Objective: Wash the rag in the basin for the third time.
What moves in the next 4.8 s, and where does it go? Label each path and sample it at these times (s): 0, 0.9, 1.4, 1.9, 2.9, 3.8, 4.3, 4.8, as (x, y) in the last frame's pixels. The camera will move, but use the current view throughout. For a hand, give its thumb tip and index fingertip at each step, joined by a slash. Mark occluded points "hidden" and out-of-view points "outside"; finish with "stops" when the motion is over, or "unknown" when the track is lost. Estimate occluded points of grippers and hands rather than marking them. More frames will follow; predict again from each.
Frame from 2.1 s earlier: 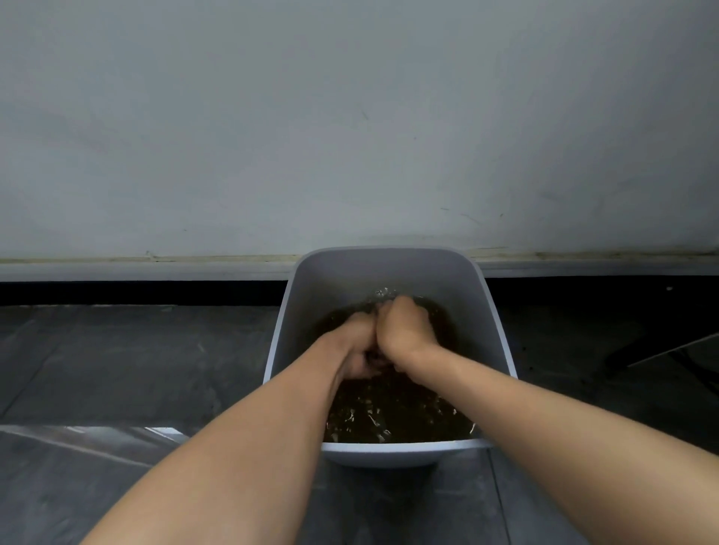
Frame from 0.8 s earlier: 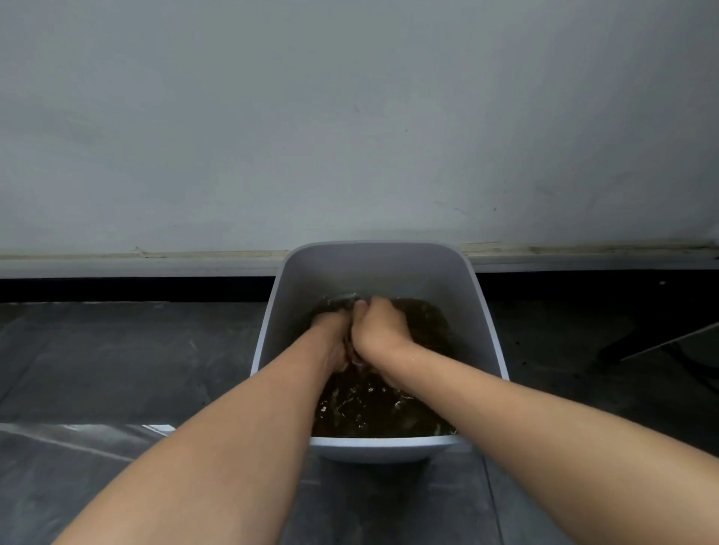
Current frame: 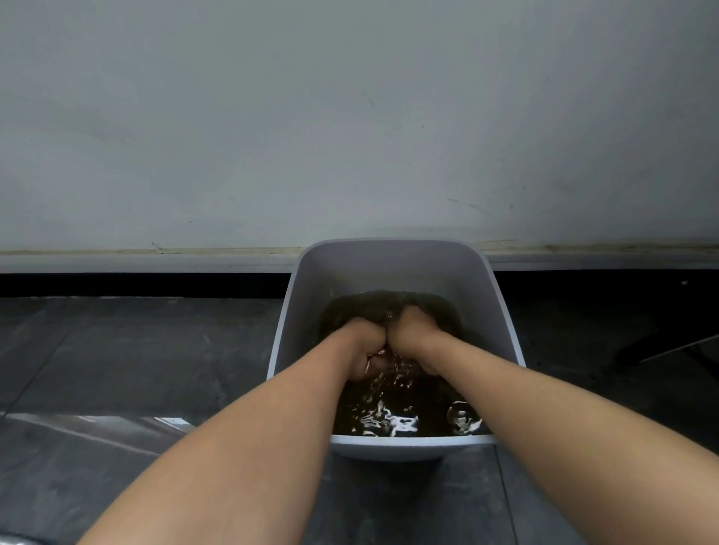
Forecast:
pinkish-brown rag: (389, 355) (394, 336) (384, 335) (390, 332) (397, 332) (406, 319) (400, 323) (412, 308)
left hand: (386, 336)/(392, 344) (382, 344)/(395, 326) (370, 325)/(377, 327) (376, 331)/(380, 335) (396, 347)/(395, 359) (404, 330)/(401, 306) (388, 353)/(389, 362) (402, 321)/(403, 316)
right hand: (391, 329)/(388, 335) (397, 344)/(397, 319) (388, 304)/(387, 321) (416, 307)/(414, 309) (419, 289)/(422, 301) (402, 338)/(398, 329) (410, 342)/(405, 334) (399, 342)/(399, 349)

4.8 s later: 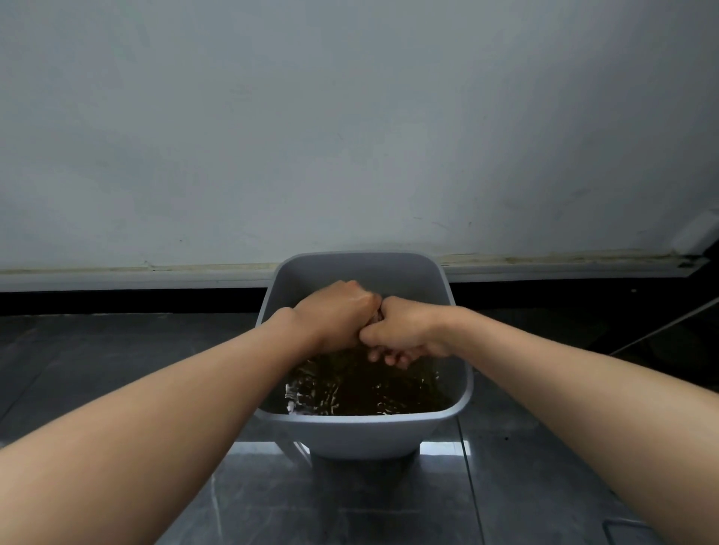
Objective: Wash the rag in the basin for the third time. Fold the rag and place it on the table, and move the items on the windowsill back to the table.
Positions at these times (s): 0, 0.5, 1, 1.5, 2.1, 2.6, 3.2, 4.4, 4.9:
pinkish-brown rag: (377, 312) (380, 321) (382, 330) (373, 318) (360, 252) (348, 186) hidden hidden hidden
left hand: (369, 324)/(371, 320) (360, 346)/(369, 353) (377, 307)/(370, 306) (356, 319)/(360, 326) (353, 313)/(370, 306) (345, 210)/(358, 204) unknown
right hand: (366, 342)/(366, 348) (377, 323)/(369, 306) (352, 340)/(344, 338) (370, 328)/(374, 331) (375, 273)/(367, 259) (350, 201)/(359, 190) unknown

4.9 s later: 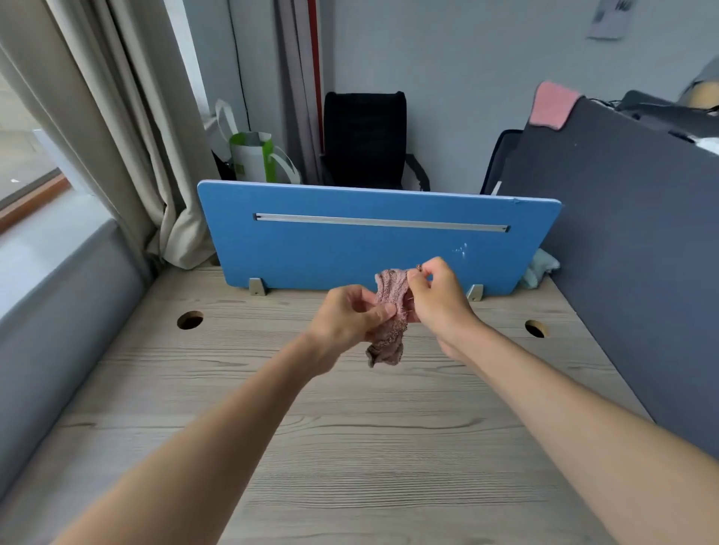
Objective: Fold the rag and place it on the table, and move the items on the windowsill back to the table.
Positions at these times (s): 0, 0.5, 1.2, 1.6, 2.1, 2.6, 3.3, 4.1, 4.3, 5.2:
pinkish-brown rag: (390, 315) (387, 321) (402, 316) (402, 326) (409, 344) (397, 393) (396, 393) (412, 326) (406, 337) (406, 386)
left hand: (391, 307)/(382, 309) (382, 292)/(380, 295) (378, 308)/(383, 316) (374, 311)/(392, 307) (354, 317)/(358, 313) (372, 403)/(352, 411) (364, 414)/(365, 420) (358, 312)/(370, 305) (359, 337)/(370, 332) (368, 376)/(362, 369)
right hand: (412, 264)/(412, 276) (398, 289)/(397, 292) (421, 304)/(424, 289) (439, 293)/(426, 288) (465, 320)/(455, 314) (437, 416)/(446, 412) (419, 426)/(418, 418) (452, 314)/(450, 307) (452, 344)/(450, 339) (443, 388)/(447, 392)

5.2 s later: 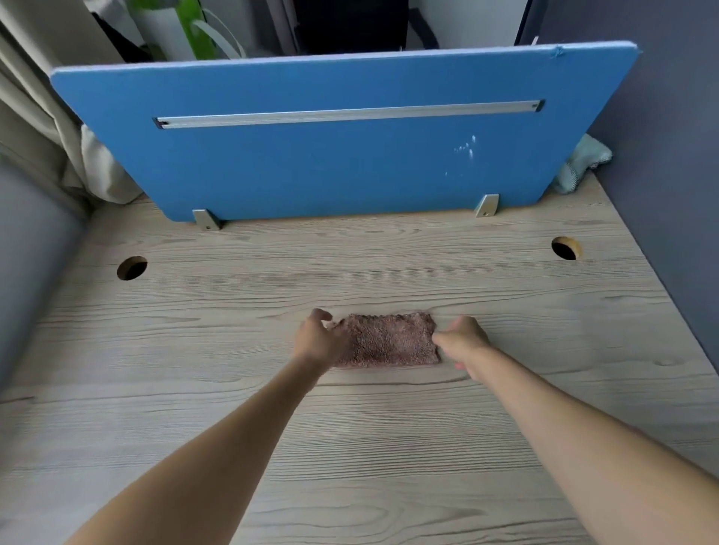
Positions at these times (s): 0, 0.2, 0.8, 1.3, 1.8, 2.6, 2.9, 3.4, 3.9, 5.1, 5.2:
pinkish-brown rag: (386, 339) (387, 338) (354, 341) (368, 347) (364, 360) hidden hidden hidden hidden (367, 358) (367, 358)
water bottle with blue label and white cap: hidden hidden hidden hidden hidden hidden hidden hidden hidden (188, 280) (204, 285)
water bottle with red cap: hidden hidden hidden hidden hidden hidden hidden hidden hidden (238, 280) (253, 280)
left hand: (338, 330)/(334, 319) (361, 357)/(367, 330) (329, 346)/(333, 344) (349, 349)/(348, 338) (330, 332)/(335, 323) unknown
right hand: (435, 337)/(439, 342) (415, 340)/(433, 343) (376, 336)/(368, 333) (381, 355)/(381, 345) (366, 349)/(367, 333) unknown

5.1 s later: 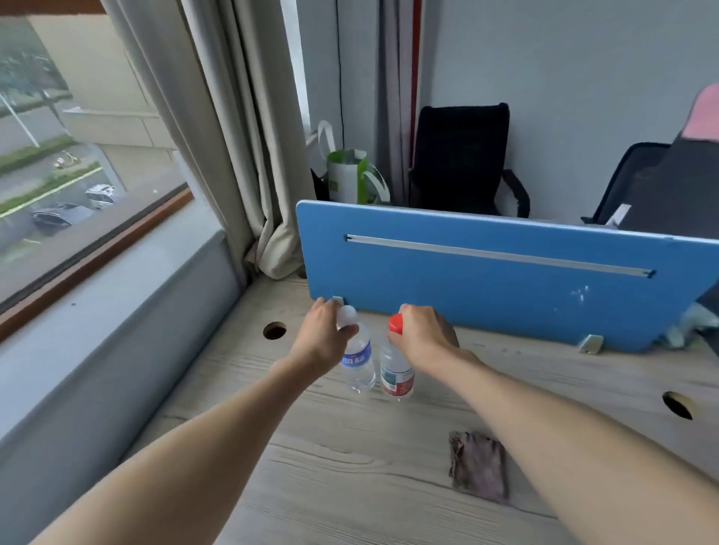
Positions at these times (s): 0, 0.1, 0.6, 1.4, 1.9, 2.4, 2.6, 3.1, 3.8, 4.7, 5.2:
white plastic container: outside outside outside outside outside outside outside outside (102, 463) (346, 413) (345, 414)
paper cup: outside outside outside outside outside outside outside outside (171, 417) (395, 412) (398, 414)
left hand: (354, 324)/(343, 313) (361, 330)/(352, 319) (355, 326)/(346, 311) (358, 325)/(377, 305) (292, 316)/(313, 289) outside outside outside (62, 494)/(59, 499) (333, 442)/(342, 429) (214, 422)/(226, 413)
right hand: (393, 331)/(403, 328) (401, 334)/(410, 332) (408, 329)/(415, 326) (410, 326)/(410, 316) (353, 305)/(356, 296) outside outside outside (174, 423)/(189, 423) (390, 434)/(405, 405) (266, 407)/(277, 407)

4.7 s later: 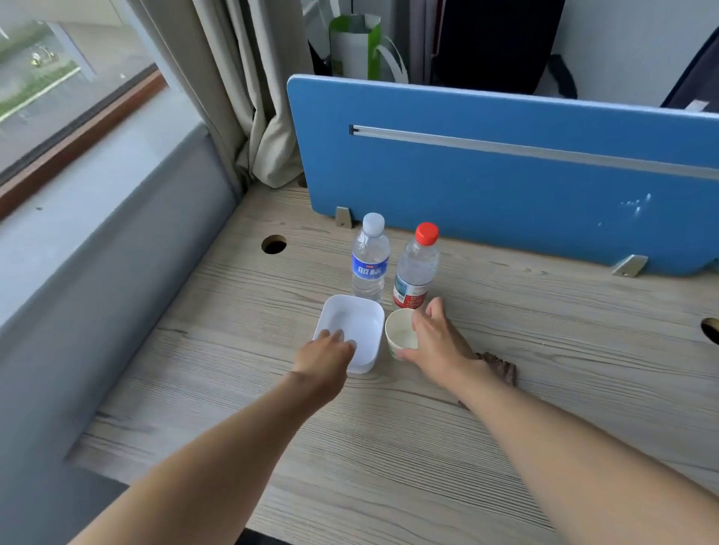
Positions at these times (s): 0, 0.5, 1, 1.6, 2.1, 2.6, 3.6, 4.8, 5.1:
pinkish-brown rag: (495, 373) (495, 373) (495, 373) (495, 373) (495, 373) (495, 373) (504, 387) outside outside
blue and white wet wipes pack: outside outside outside outside (312, 386) (351, 396) (303, 389) stops
left hand: (337, 360)/(346, 347) (202, 340)/(217, 330) outside outside (226, 403)/(229, 408) (325, 429)/(344, 417) (505, 371)/(488, 380) outside (716, 518)/outside
right hand: (397, 354)/(414, 326) (259, 326)/(272, 325) outside outside (284, 408)/(290, 418) (426, 432)/(433, 426) (517, 371)/(517, 379) outside outside

